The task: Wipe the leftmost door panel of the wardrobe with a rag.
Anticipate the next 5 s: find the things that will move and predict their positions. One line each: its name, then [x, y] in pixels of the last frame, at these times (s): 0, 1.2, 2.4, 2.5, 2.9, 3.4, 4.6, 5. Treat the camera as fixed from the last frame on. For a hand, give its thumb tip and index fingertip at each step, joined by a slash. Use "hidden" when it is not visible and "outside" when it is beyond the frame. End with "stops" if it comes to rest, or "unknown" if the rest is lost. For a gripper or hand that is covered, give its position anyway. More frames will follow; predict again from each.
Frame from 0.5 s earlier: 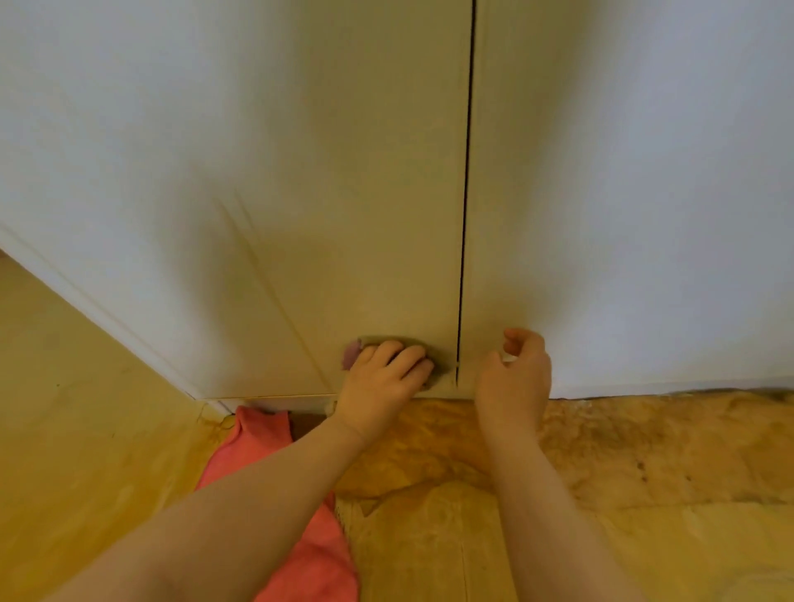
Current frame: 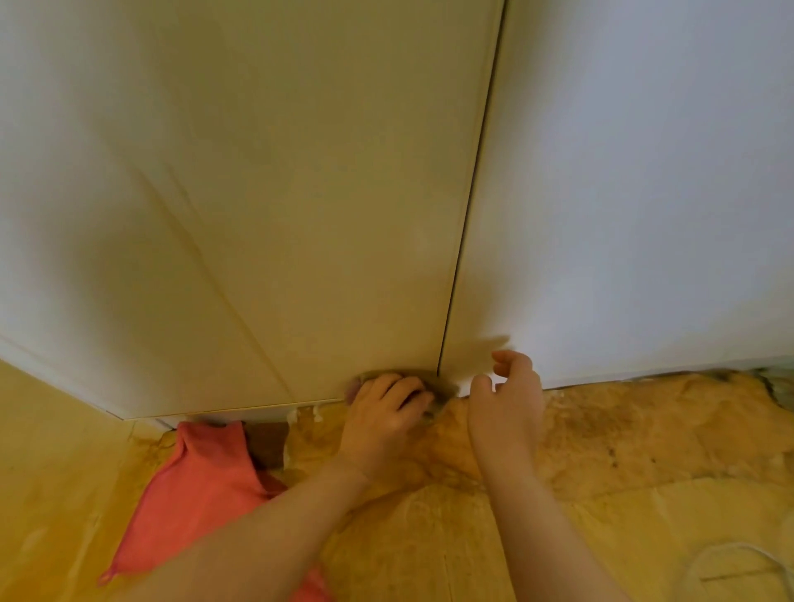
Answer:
pink and gray rag: [401, 389] [309, 392] [211, 297] [163, 224] [152, 193] outside outside [68, 372]
left hand: [415, 398]/[425, 391] [335, 419]/[336, 422] [251, 289]/[267, 287] [190, 211]/[212, 197] [182, 219]/[183, 151] [112, 139]/[10, 5] [47, 343]/outside [122, 402]/[92, 356]
right hand: [486, 372]/[493, 347] [462, 394]/[468, 368] [370, 336]/[376, 300] [365, 309]/[372, 261] [307, 288]/[318, 170] [229, 175]/[203, 9] [22, 205]/outside [73, 214]/outside

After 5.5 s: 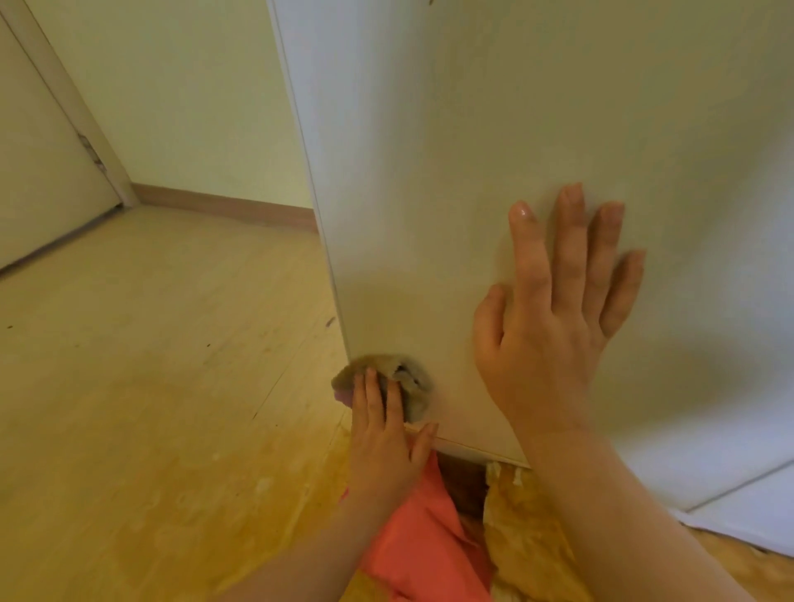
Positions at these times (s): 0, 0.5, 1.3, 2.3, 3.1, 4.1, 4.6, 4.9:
pink and gray rag: [382, 386] [377, 420] [430, 424] [494, 445] [549, 467] outside outside hidden
left hand: [433, 410]/[391, 372] [364, 394]/[404, 410] [386, 377]/[432, 392] [485, 428]/[495, 409] [524, 459]/[545, 453] unknown
right hand: [522, 277]/[537, 200] [541, 302]/[551, 221] [584, 353]/[598, 279] [735, 486]/[770, 410] [696, 494]/[742, 424] unknown

